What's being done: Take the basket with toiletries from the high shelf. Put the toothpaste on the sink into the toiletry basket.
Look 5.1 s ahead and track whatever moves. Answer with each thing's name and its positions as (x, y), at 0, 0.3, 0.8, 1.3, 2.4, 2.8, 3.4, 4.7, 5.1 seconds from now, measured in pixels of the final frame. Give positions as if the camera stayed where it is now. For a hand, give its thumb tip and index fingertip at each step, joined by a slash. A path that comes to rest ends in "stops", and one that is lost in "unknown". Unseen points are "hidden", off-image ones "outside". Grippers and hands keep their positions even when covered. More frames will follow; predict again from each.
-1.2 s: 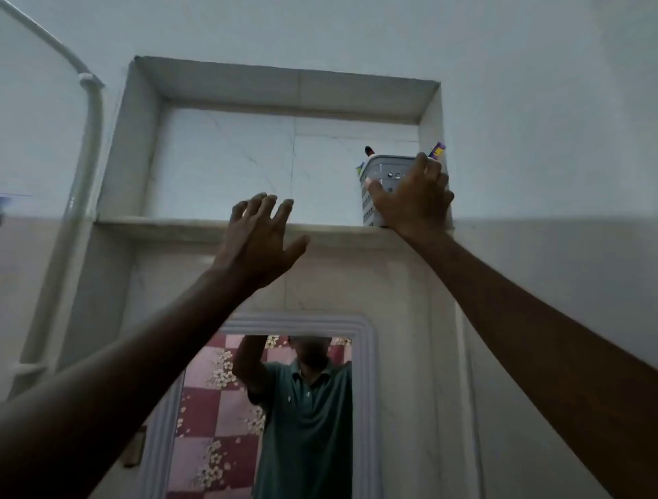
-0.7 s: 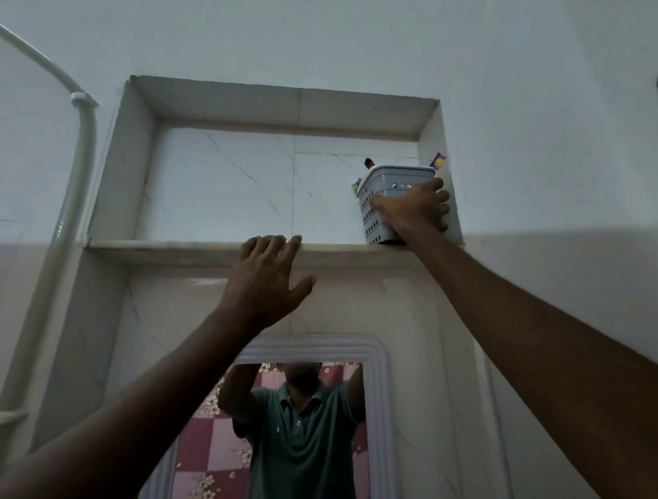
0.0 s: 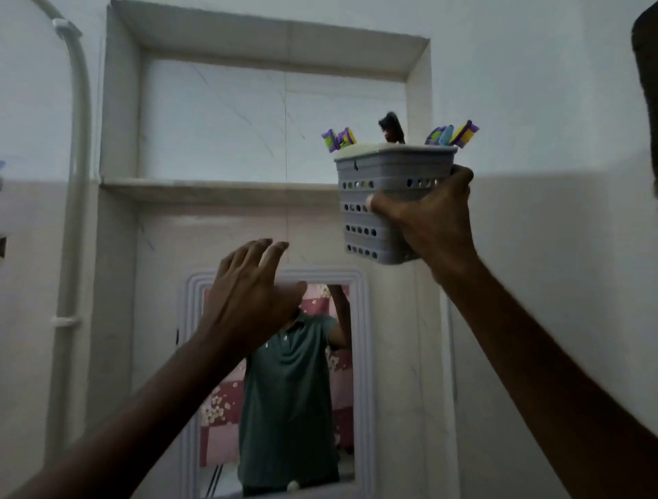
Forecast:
gray perforated toiletry basket: (394, 204) (382, 385) outside outside outside outside outside outside outside
left hand: (303, 282)/(284, 247) (299, 429)/(280, 380) outside outside outside outside outside outside outside
right hand: (370, 197)/(433, 171) (352, 401)/(422, 343) outside outside outside outside outside outside outside

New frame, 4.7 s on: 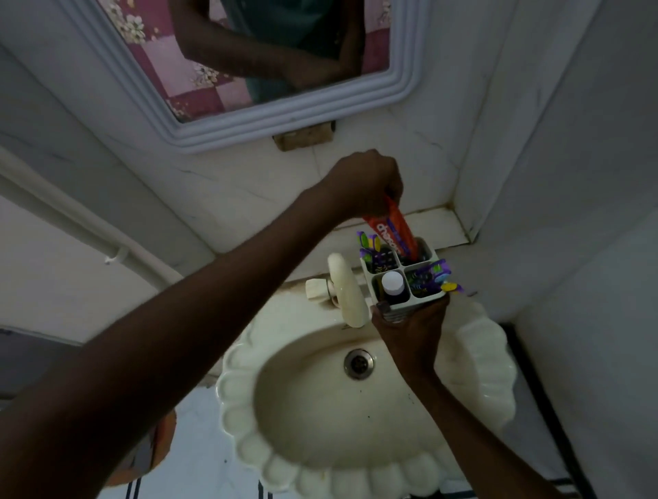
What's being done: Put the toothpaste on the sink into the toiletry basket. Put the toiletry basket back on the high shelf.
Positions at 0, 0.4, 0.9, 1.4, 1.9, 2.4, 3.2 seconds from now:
gray perforated toiletry basket: (404, 282) (407, 283) (413, 245) outside hidden hidden hidden
dark red toothpaste tube with white cap: (393, 286) (393, 286) (401, 244) hidden hidden hidden hidden
bright red Closeup toothpaste tube: (396, 233) (414, 251) (415, 198) hidden hidden hidden hidden
left hand: (387, 203)/(392, 196) (415, 231)/(421, 222) (357, 166)/(360, 148) outside unknown
right hand: (370, 307)/(430, 283) (369, 308)/(427, 284) (374, 275)/(454, 238) outside unknown

